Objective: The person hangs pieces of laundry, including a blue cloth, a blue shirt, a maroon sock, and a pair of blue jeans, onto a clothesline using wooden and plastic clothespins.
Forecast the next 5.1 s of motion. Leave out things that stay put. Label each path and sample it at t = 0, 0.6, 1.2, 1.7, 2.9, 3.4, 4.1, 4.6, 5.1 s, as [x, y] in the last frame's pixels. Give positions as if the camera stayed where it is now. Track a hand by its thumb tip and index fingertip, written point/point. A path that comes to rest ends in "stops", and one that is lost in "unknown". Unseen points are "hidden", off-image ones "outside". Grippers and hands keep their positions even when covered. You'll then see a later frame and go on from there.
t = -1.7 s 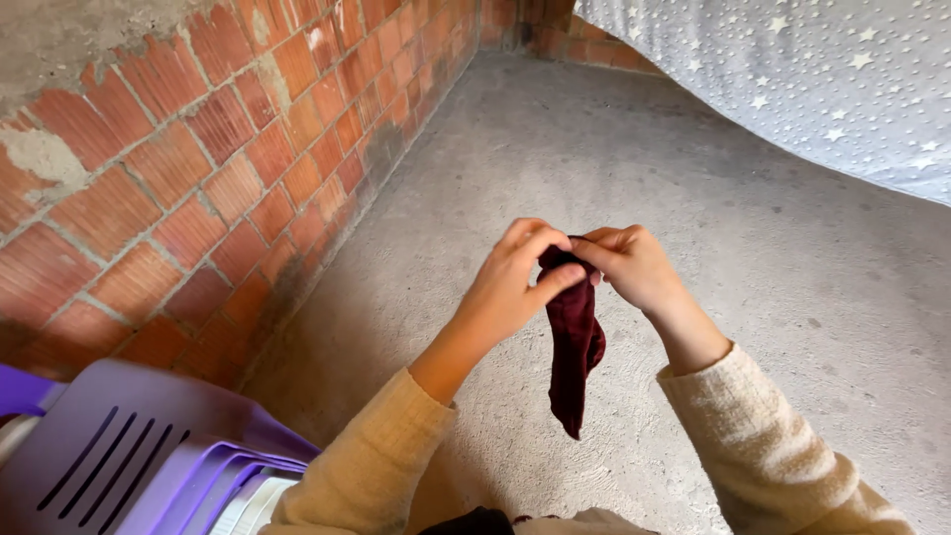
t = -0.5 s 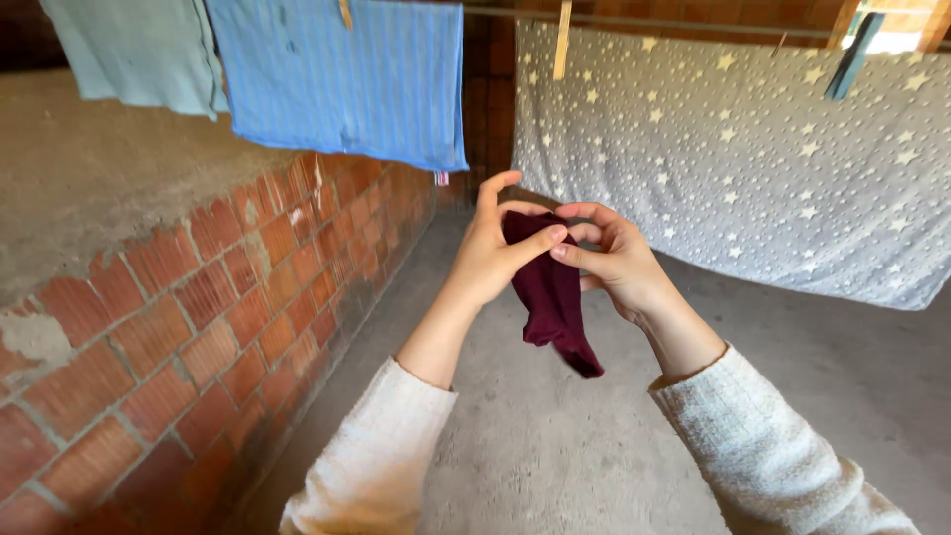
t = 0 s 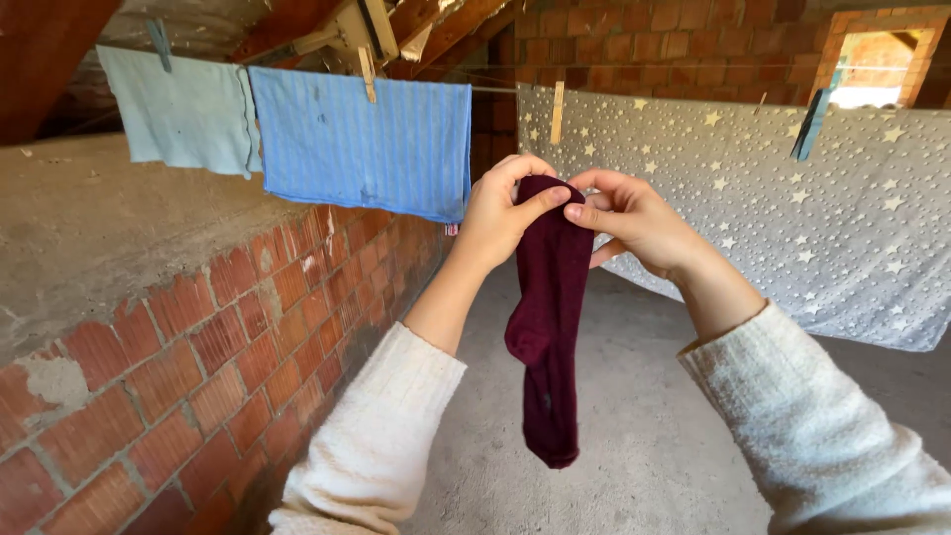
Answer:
maroon sock: [550, 305] [525, 208] [518, 154] [515, 177] [515, 150] hidden hidden hidden hidden
left hand: [569, 188]/[559, 179] [518, 121]/[510, 85] [530, 60]/[527, 40] [530, 88]/[512, 112] [328, 224]/[324, 221] outside unknown
right hand: [564, 212]/[560, 199] [544, 109]/[558, 86] [536, 72]/[542, 48] [537, 118]/[539, 115] [335, 243]/[332, 233] outside unknown

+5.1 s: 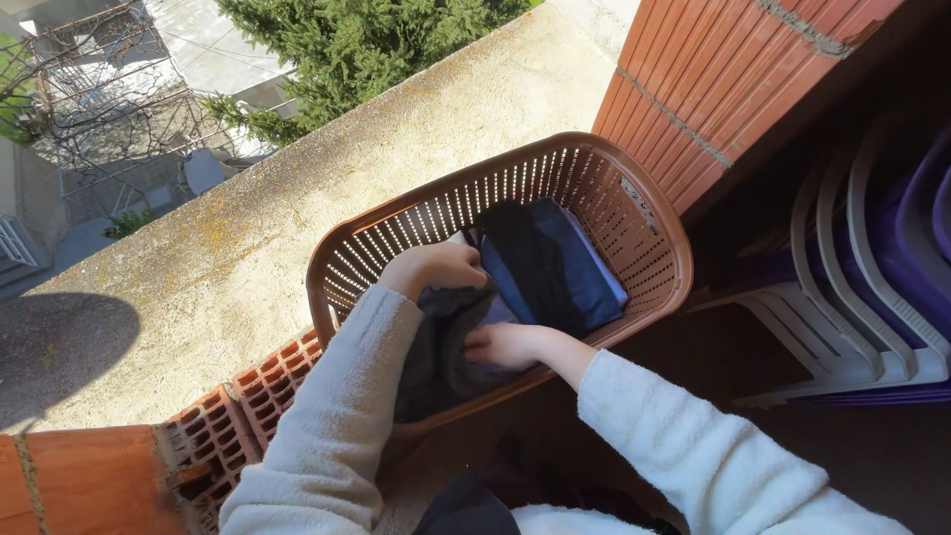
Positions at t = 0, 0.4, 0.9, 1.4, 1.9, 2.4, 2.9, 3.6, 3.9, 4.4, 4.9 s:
grey printed T-shirt: [449, 345] [474, 313] [474, 313] [474, 313] [466, 333] [441, 270] [527, 242] [547, 275] [547, 275] hidden hidden
dark blue and black garment: [547, 267] [543, 266] [550, 271] [480, 301] [540, 266] [554, 317] [554, 317] [554, 317] [554, 317] hidden hidden
left hand: [487, 283]/[472, 279] [520, 323]/[528, 290] [531, 291]/[542, 250] [487, 275]/[520, 214] [444, 333]/[452, 300] [452, 190]/[470, 149] [531, 248]/[556, 205] [600, 217]/[613, 199] [892, 251]/[915, 238] outside unknown
right hand: [470, 352]/[465, 352] [567, 269]/[575, 255] [572, 289]/[586, 276] [510, 299]/[511, 286] [521, 312]/[537, 270] [520, 214]/[501, 275] [566, 163]/[532, 193] [646, 202]/[640, 192] outside outside unknown

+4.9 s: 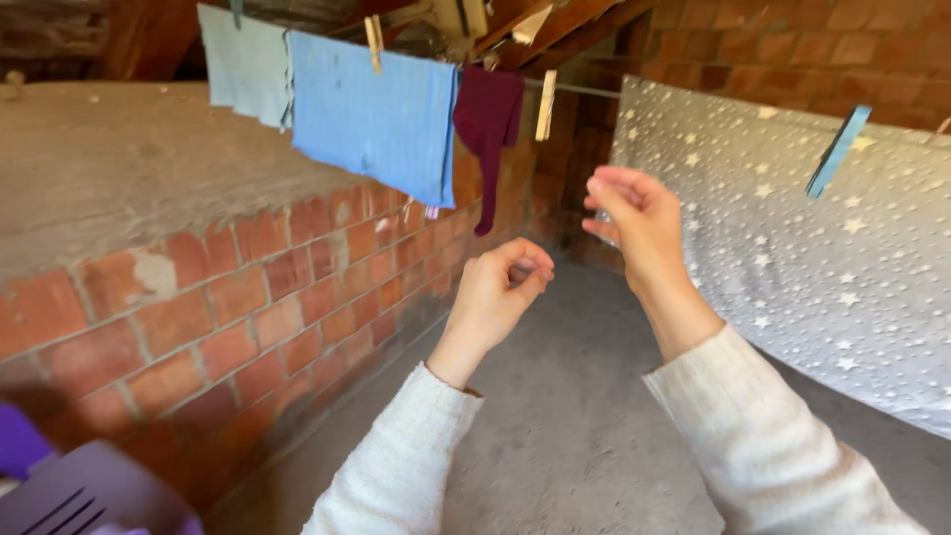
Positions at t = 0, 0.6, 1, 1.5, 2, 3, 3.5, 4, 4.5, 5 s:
wooden clothespin: [545, 106] [557, 108] [562, 149] [522, 59] [502, 120] [502, 58] stops
teal plastic clothespin: [838, 150] [838, 150] [838, 150] [838, 150] [838, 150] [944, 124] outside outside outside hidden
left hand: [541, 275]/[546, 269] [514, 177]/[520, 174] [490, 104]/[492, 84] [508, 99]/[512, 114] [507, 123]/[510, 130] [822, 182]/[839, 139] outside outside outside [438, 278]/[456, 285]
right hand: [588, 186]/[597, 175] [549, 134]/[551, 137] [572, 176]/[571, 172] [547, 68]/[554, 62] [524, 106]/[525, 109] [947, 130]/[927, 106] outside outside outside [469, 283]/[466, 282]

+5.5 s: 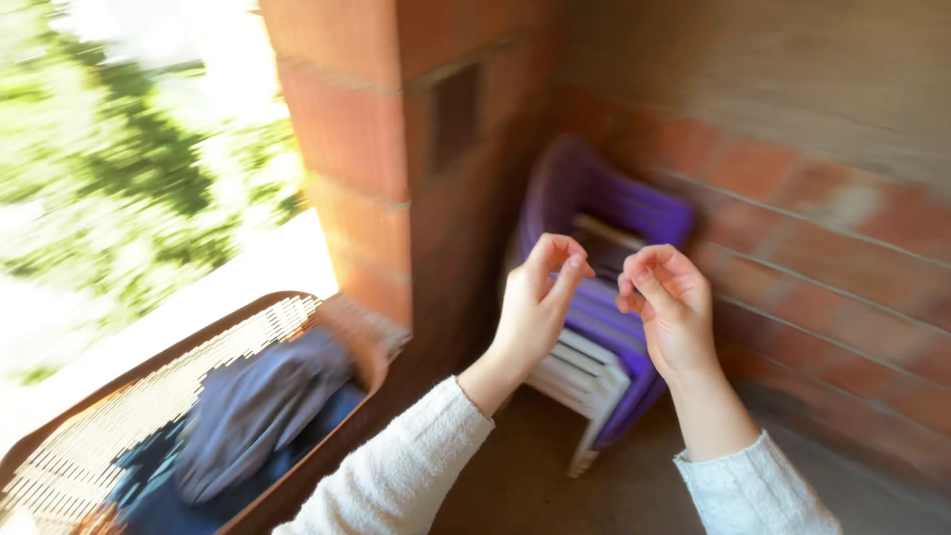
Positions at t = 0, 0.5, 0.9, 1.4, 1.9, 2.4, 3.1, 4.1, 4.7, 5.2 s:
grey printed T-shirt: [260, 409] [260, 409] [261, 388] [243, 352] [391, 218] [915, 363] outside outside outside outside
left hand: [578, 258]/[584, 259] [279, 395]/[272, 393] [244, 461]/[225, 458] [259, 332]/[265, 334] [360, 302]/[349, 249] [639, 412]/[651, 400] outside outside unknown
right hand: [633, 265]/[637, 264] [333, 349]/[338, 345] [280, 408]/[281, 383] [291, 360]/[297, 334] [425, 267]/[436, 263] [855, 363]/[830, 363] outside unknown

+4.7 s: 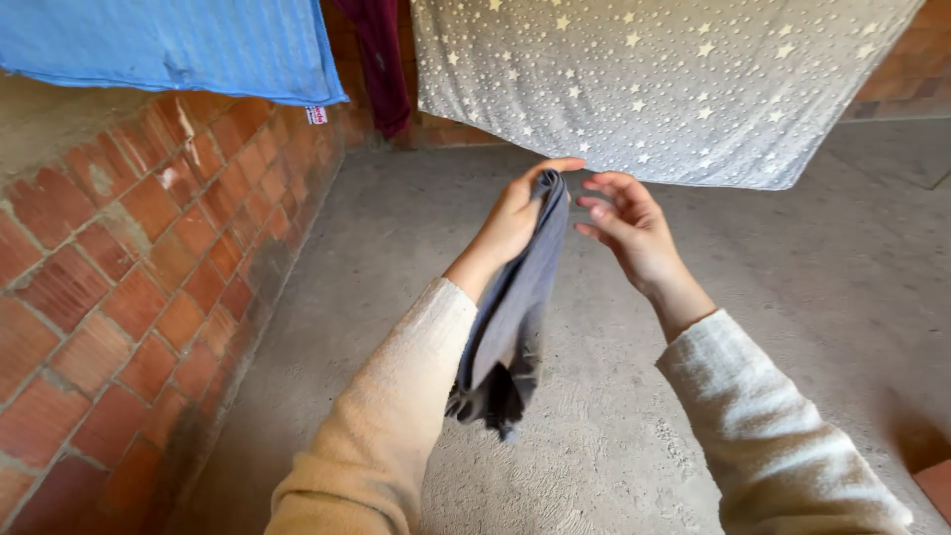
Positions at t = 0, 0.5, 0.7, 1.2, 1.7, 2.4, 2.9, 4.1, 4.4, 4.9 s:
grey printed T-shirt: [513, 320] [543, 367] [564, 372] [586, 346] [618, 319] [666, 294] [799, 195] [715, 185] [702, 215] [707, 200]
left hand: [554, 183]/[578, 159] [578, 218]/[567, 232] [588, 192]/[591, 228] [614, 198]/[613, 211] [475, 196]/[470, 181] [470, 161]/[465, 174] outside outside [486, 27]/[491, 18] outside
right hand: [592, 210]/[597, 181] [570, 212]/[558, 241] [568, 225]/[575, 236] [631, 210]/[621, 215] [781, 186]/[780, 189] outside/[926, 179] outside outside/[924, 8] outside outside

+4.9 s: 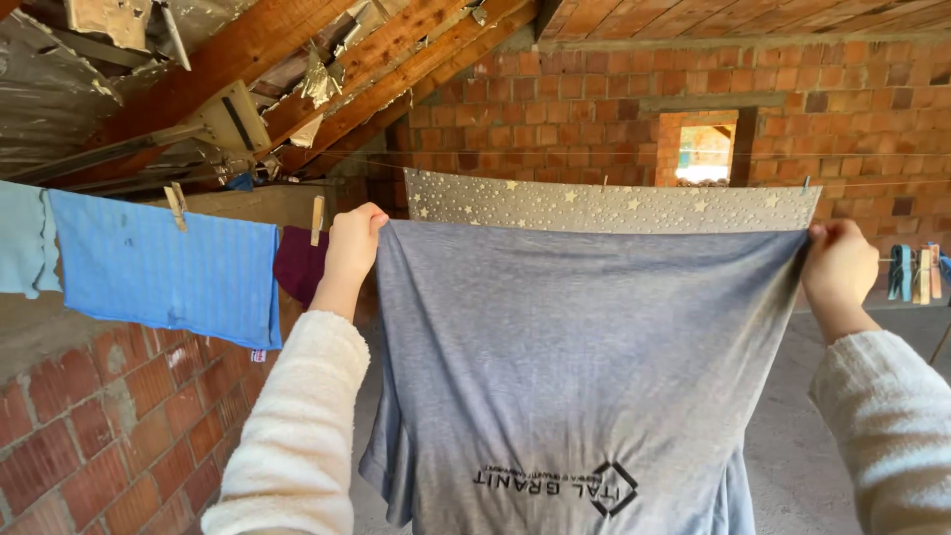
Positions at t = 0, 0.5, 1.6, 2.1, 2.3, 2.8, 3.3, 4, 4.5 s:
grey printed T-shirt: [580, 379] [566, 387] [568, 372] [568, 372] [568, 372] [568, 372] [581, 382] [552, 371] [552, 371]
teal plastic clothespin: [897, 272] [897, 272] [897, 272] [897, 272] [890, 266] [834, 279] [509, 235] [402, 238] [395, 229]
left hand: [381, 220]/[385, 227] [399, 226]/[388, 240] [696, 286]/[673, 252] [781, 289]/[765, 254] [756, 290]/[742, 254] [640, 273]/[624, 244] [412, 253]/[418, 243] [388, 247]/[387, 241] [572, 252]/[566, 245]
right hand: [815, 227]/[817, 239] [762, 261]/[766, 250] [893, 293]/[871, 307] [846, 285]/[816, 289] [847, 286]/[817, 288] [820, 301]/[813, 303] [527, 219]/[534, 203] [401, 237]/[406, 207] [584, 247]/[585, 235]

